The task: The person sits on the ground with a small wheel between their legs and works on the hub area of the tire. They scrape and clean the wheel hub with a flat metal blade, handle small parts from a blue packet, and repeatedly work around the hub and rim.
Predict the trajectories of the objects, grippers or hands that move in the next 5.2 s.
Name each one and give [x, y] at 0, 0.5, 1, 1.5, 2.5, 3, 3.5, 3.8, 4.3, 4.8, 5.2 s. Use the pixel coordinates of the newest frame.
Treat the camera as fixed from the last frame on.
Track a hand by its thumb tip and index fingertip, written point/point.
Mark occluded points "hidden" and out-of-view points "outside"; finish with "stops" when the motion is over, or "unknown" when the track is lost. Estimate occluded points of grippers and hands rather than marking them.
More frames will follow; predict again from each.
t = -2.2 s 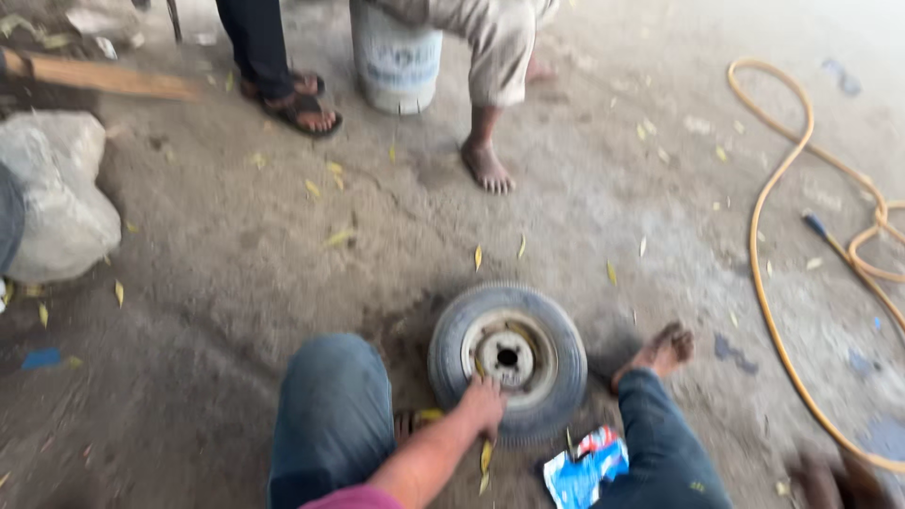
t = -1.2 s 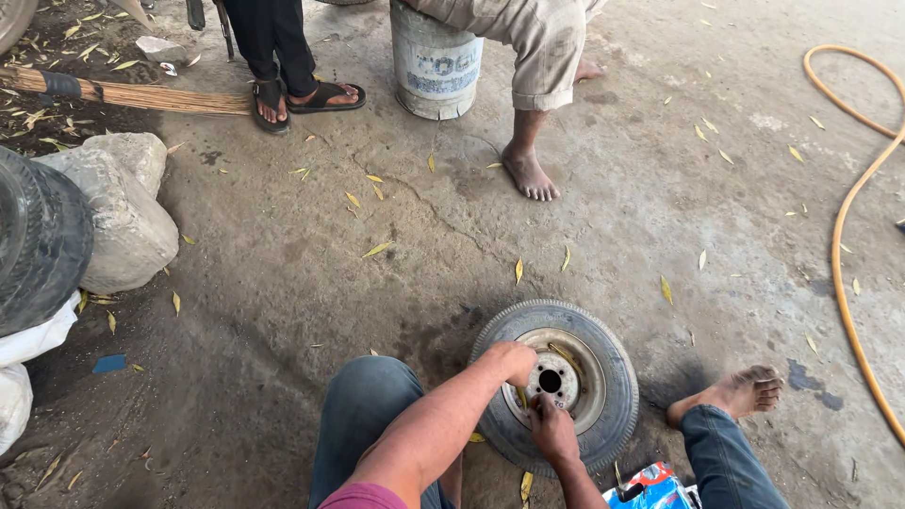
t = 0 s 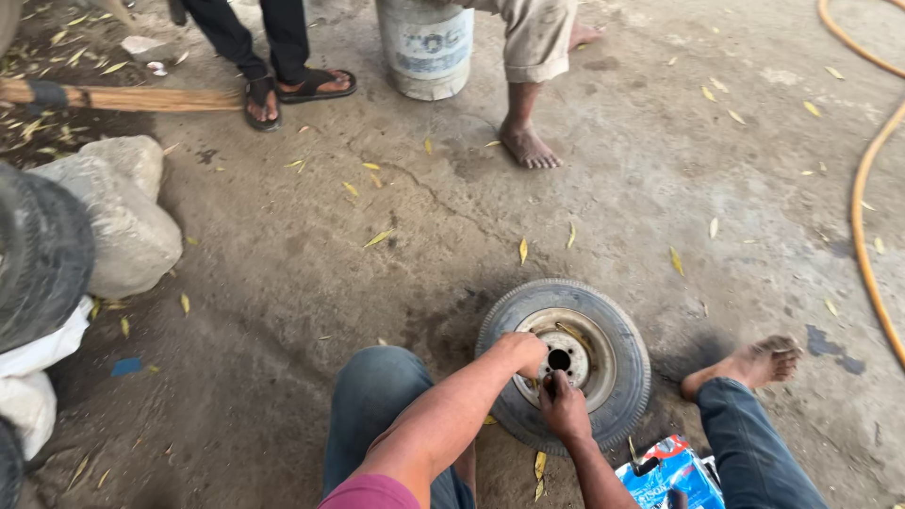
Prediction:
left hand: [531, 373]/[528, 364] [548, 387]/[547, 376] [548, 386]/[542, 385] [548, 389]/[538, 383] [549, 393]/[542, 389] [548, 394]/[549, 382] [547, 390]/[544, 387] [548, 391]/[545, 388] [551, 390]/[556, 383] [544, 390]/[542, 386] [548, 391]/[547, 383]

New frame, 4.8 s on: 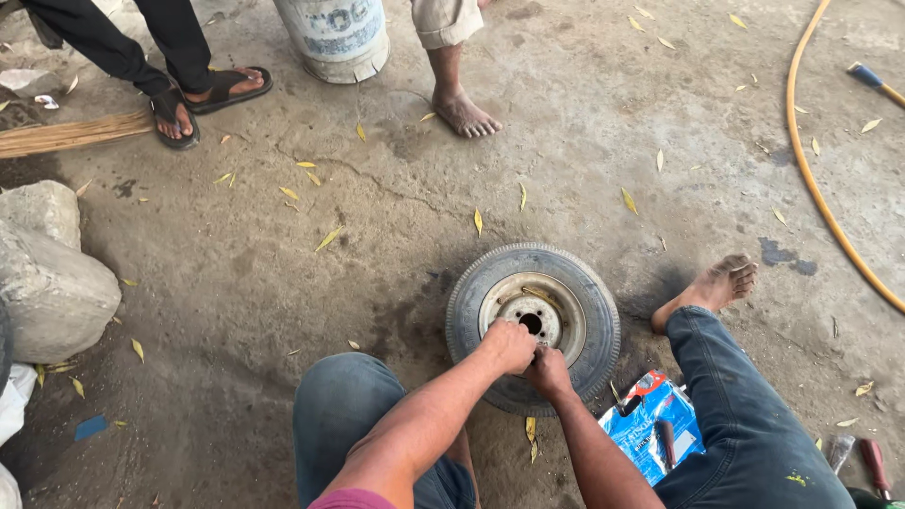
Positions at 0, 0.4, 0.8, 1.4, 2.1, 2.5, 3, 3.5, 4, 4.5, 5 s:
left hand: [521, 354]/[519, 350] [525, 354]/[523, 347] [521, 356]/[523, 344] [527, 356]/[528, 346] [543, 361]/[529, 341] [545, 352]/[527, 337] [533, 355]/[538, 348] [537, 348]/[536, 347] [528, 354]/[520, 351] stops

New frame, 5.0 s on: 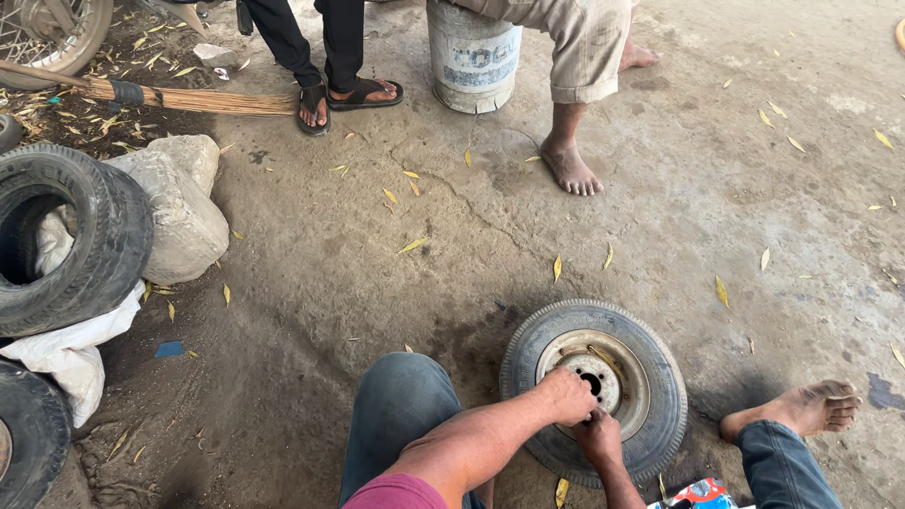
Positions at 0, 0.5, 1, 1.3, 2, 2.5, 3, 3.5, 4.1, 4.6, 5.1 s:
small wheel with grey tire: [593, 392] [593, 392] [593, 392] [593, 392] [593, 392] [593, 392] [593, 392] [606, 397] [600, 410] stops
metal T-handle wrench: hidden hidden hidden hidden outside outside outside outside outside [710, 501] [694, 464]
small orange-handled screwdriver: hidden hidden hidden [636, 396] outside outside outside stops
left hand: [581, 410]/[575, 402] [584, 416]/[583, 404] [601, 417]/[586, 398] [619, 398]/[603, 375] [562, 418]/[565, 407] [575, 429]/[564, 415] [574, 426]/[563, 416] [532, 424]/[529, 413] outside/[510, 494] outside outside
right hand: [570, 414]/[576, 408] [572, 416]/[578, 405] [579, 415]/[585, 405] [621, 389]/[630, 392] outside outside outside outside outside [726, 490]/[700, 501] [701, 447]/[678, 459]

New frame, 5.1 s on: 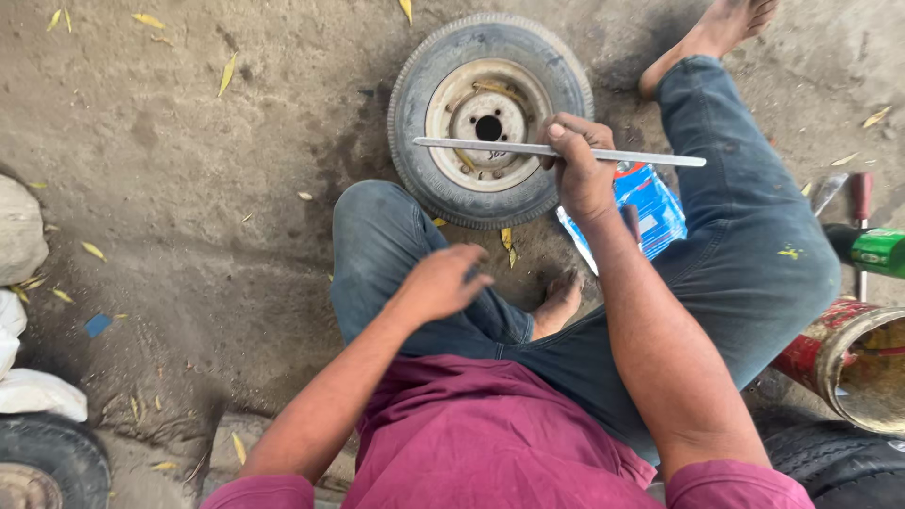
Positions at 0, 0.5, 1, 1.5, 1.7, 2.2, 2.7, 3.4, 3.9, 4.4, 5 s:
metal T-handle wrench: [560, 151] [544, 155] [514, 182] [513, 175] [519, 173] [536, 182] [539, 184] [531, 211] [544, 194] [588, 189] [584, 175]
left hand: [492, 281]/[485, 261] [509, 170]/[483, 142] [489, 200]/[472, 173] [480, 200]/[459, 179] [484, 203]/[458, 188] [505, 227]/[484, 192] [515, 215]/[508, 184] [506, 211]/[492, 192] [616, 207]/[601, 108] outside [576, 81]/outside
right hand: [557, 132]/[544, 155] [554, 140]/[556, 144] outside [882, 227]/outside [862, 223]/[897, 203] [753, 128]/[781, 101] [616, 133]/[632, 126] [600, 202]/[621, 233] [642, 164]/[650, 185] [674, 163]/[675, 193] [680, 153]/[683, 188]

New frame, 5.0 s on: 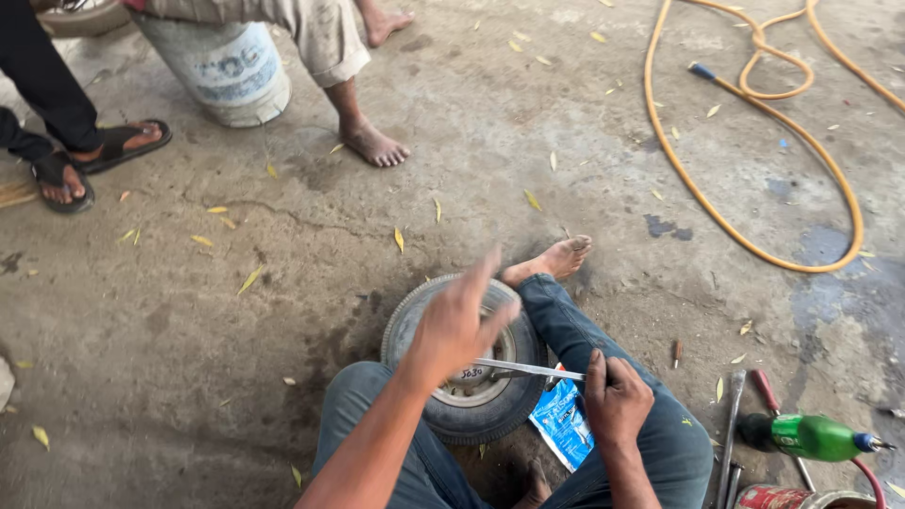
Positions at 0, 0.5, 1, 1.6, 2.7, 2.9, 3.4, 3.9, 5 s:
metal T-handle wrench: [532, 369] [514, 372] [505, 367] [491, 372] [491, 382] [512, 374] [505, 376] [509, 360] [514, 385]
left hand: [511, 300]/[485, 251] [497, 372]/[473, 357] [468, 364]/[466, 354] [477, 419]/[467, 398] [479, 361]/[455, 361] [490, 423]/[479, 403] [497, 360]/[483, 332] [504, 447]/[485, 395] [514, 397]/[499, 377]
right hand: [597, 352]/[607, 379] [592, 355]/[602, 377] [567, 343]/[581, 356] [501, 306]/[515, 301] [526, 359]/[538, 360] [543, 304]/[584, 280] [517, 396]/[519, 368] [501, 344]/[536, 307] [504, 385]/[501, 336]

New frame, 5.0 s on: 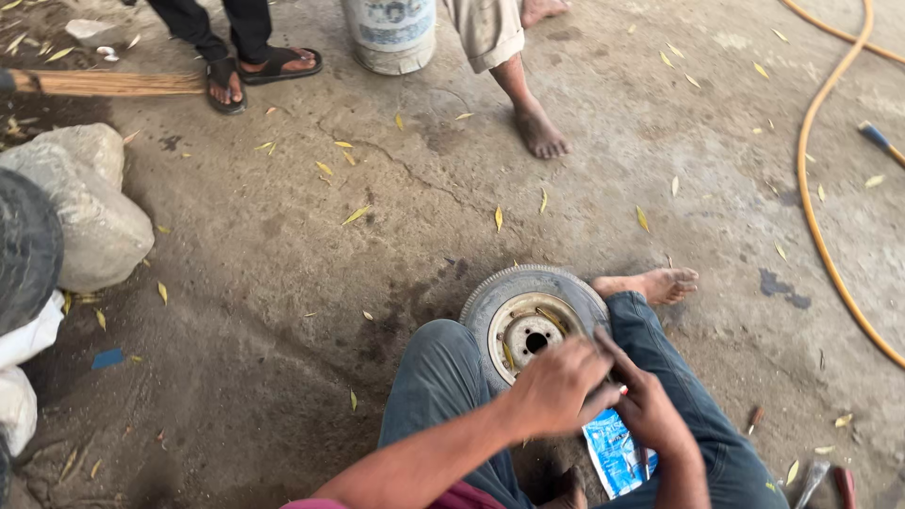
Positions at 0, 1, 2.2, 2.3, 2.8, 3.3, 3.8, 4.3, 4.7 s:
metal T-handle wrench: [611, 385] [606, 362] [611, 382] [628, 376] [613, 378] [624, 392] [613, 413] [598, 392] [624, 390]
left hand: [614, 394]/[600, 371] [622, 335]/[595, 323] [593, 410]/[573, 392] [601, 431]/[583, 403] [634, 357]/[626, 332] [624, 427]/[644, 361] [605, 423]/[631, 395] [616, 419]/[610, 402] [620, 398]/[622, 396]
right hand: [595, 382]/[605, 335] [613, 374]/[615, 357] [652, 330]/[676, 329] [651, 325]/[707, 324] [609, 389]/[620, 364] [624, 313]/[643, 278] [603, 318]/[643, 267] [496, 376]/[496, 357] [619, 412]/[618, 410]

